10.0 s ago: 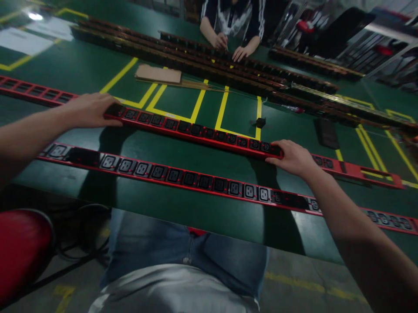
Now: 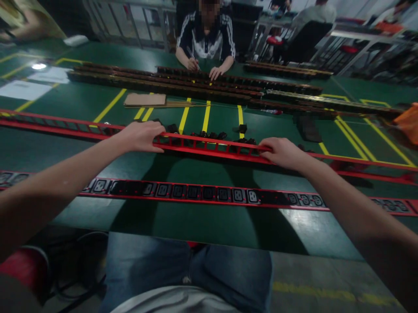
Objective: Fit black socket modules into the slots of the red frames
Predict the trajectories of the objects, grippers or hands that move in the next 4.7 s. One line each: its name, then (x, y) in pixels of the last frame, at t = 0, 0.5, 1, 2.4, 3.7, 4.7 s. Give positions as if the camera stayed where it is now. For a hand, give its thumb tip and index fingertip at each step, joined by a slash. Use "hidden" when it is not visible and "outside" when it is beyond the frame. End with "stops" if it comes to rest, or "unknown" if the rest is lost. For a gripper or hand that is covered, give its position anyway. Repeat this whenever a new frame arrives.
red frame filled with black sockets: (185, 191) (185, 191) (185, 191) (195, 192) (207, 176) (201, 175)
bunch of black socket modules: (208, 136) (208, 136) (207, 138) (203, 127) stops
left hand: (163, 147)/(162, 137) (164, 155)/(161, 153) (124, 116)/(111, 130) (171, 199)/(163, 183) (192, 180)/(191, 166) (156, 178)/(151, 162)
right hand: (259, 153)/(258, 153) (254, 165)/(254, 166) (301, 143)/(311, 143) (230, 203)/(230, 188) (233, 181)/(235, 167) (221, 184)/(215, 175)

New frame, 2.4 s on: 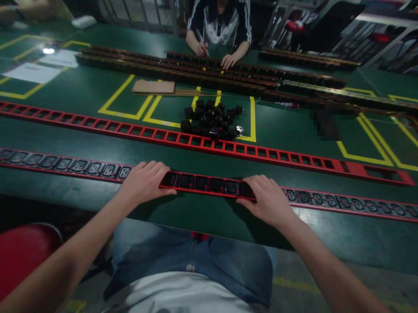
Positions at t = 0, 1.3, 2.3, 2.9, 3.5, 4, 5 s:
red frame filled with black sockets: (201, 183) (214, 168) (208, 167) stops
left hand: (177, 189)/(170, 173) (200, 172)/(199, 158) (162, 167)/(158, 151) (161, 168)/(154, 154) (163, 167)/(155, 154) (164, 167)/(155, 153) (159, 157)/(159, 152)
right hand: (237, 197)/(238, 182) (241, 175)/(244, 160) (229, 177)/(223, 167) (231, 177)/(224, 169) (228, 172)/(225, 167) (213, 152)/(211, 143) (219, 152)/(217, 144)

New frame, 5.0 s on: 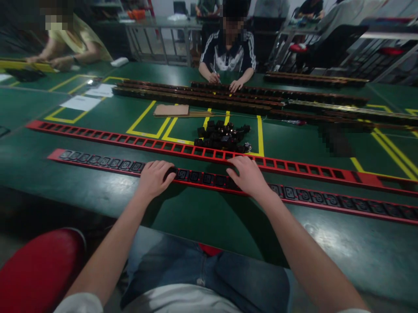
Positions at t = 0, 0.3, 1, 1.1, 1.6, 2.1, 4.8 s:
red frame filled with black sockets: (219, 182) (219, 181) (213, 187) (215, 188) (249, 193) (317, 200) (212, 174)
left hand: (174, 173)/(174, 168) (179, 178)/(175, 168) (184, 183)/(180, 175) (193, 187)/(188, 178) (239, 200)/(234, 185) (214, 199)/(217, 185) (132, 180)/(135, 169)
right hand: (228, 168)/(227, 161) (217, 187)/(219, 172) (232, 202)/(234, 185) (242, 204)/(242, 186) (286, 203)/(286, 186) (258, 186)/(258, 178) unknown

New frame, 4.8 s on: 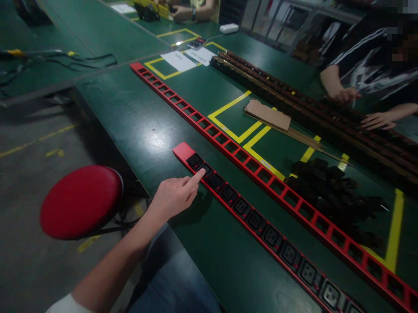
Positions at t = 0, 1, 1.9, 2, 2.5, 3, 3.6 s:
red frame filled with black sockets: (349, 306) outside outside outside outside outside outside
left hand: (194, 185)/(203, 173) (198, 189)/(205, 174) (210, 200)/(211, 179) (210, 200)/(211, 180) (215, 210)/(222, 192) (213, 205)/(217, 190) (230, 225)/(232, 203)

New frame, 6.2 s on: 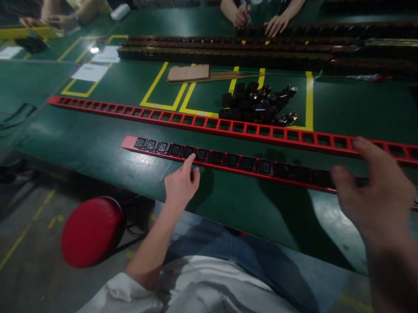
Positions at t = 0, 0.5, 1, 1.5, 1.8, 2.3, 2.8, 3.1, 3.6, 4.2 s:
red frame filled with black sockets: (398, 196) (409, 195) (409, 196) (412, 196) (412, 196) outside (417, 198) outside outside outside
left hand: (195, 168)/(190, 155) (200, 172)/(197, 153) (200, 173)/(201, 156) (217, 175)/(214, 158) (219, 176)/(215, 159) (227, 176)/(223, 158) (233, 179)/(231, 162) (242, 174)/(234, 163) (248, 181)/(250, 166) (259, 191)/(264, 167)
right hand: (336, 165)/(352, 144) (325, 173)/(317, 169) stops

